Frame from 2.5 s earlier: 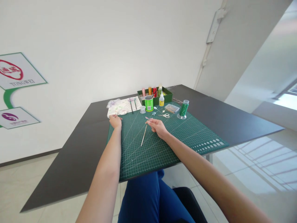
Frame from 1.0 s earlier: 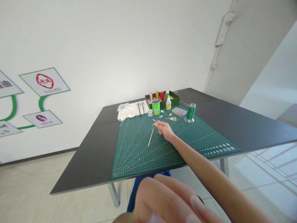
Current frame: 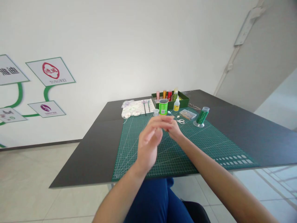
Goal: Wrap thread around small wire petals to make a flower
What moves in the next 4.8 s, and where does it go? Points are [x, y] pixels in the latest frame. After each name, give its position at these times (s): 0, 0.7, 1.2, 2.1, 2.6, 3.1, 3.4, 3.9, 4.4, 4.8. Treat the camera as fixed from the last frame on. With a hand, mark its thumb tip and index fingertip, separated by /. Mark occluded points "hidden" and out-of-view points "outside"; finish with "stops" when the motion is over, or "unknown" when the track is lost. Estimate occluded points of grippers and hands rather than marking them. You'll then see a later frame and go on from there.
thin stick stem with small thread-wrapped petals: [157, 129] [155, 124] [154, 128] [161, 131] [159, 126] [153, 124] [152, 125] [156, 129] [158, 129] [159, 129]
left hand: [160, 132]/[173, 127] [156, 124]/[156, 126] [152, 127]/[155, 129] [158, 131]/[160, 133] [157, 128]/[159, 128] [151, 124]/[154, 125] [151, 125]/[153, 127] [153, 128]/[155, 130] [155, 130]/[158, 131] [157, 130]/[159, 131]
right hand: [159, 120]/[159, 122] [157, 124]/[156, 125] [158, 128]/[156, 130] [164, 122]/[161, 120] [160, 126]/[158, 125] [161, 130]/[157, 132] [161, 133]/[156, 134] [161, 130]/[156, 129] [162, 125]/[157, 127] [162, 122]/[158, 128]

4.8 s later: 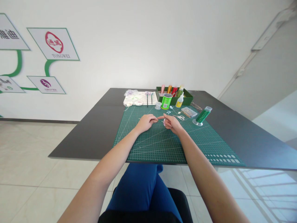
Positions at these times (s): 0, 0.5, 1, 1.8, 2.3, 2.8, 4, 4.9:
thin stick stem with small thread-wrapped petals: [159, 120] [159, 118] [155, 113] [153, 115] [153, 117] [157, 121] [158, 118] [154, 116]
left hand: [157, 121]/[158, 122] [157, 120]/[160, 117] [155, 115]/[155, 113] [152, 115]/[154, 112] [152, 117]/[154, 116] [154, 121]/[157, 122] [156, 118]/[158, 118] [152, 117]/[154, 117]
right hand: [163, 114]/[158, 120] [163, 114]/[162, 120] [166, 114]/[163, 115] [155, 120]/[152, 116] [156, 121]/[152, 122] [162, 115]/[158, 116] [160, 119]/[158, 121] [160, 118]/[157, 124]

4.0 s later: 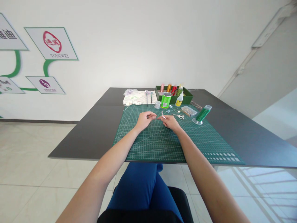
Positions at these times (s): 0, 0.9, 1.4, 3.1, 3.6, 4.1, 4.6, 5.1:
thin stick stem with small thread-wrapped petals: [157, 117] [153, 115] [156, 120] [154, 113] [150, 109] [153, 113] stops
left hand: [156, 117]/[157, 117] [151, 116]/[153, 116] [153, 120]/[156, 121] [152, 114]/[154, 113] [150, 112]/[151, 110] [153, 114]/[154, 112] stops
right hand: [159, 118]/[157, 120] [159, 117]/[156, 123] [162, 113]/[156, 117] [167, 110]/[162, 113] [172, 113]/[176, 108] [159, 116]/[157, 111] [156, 118]/[153, 115] [155, 118]/[152, 114]

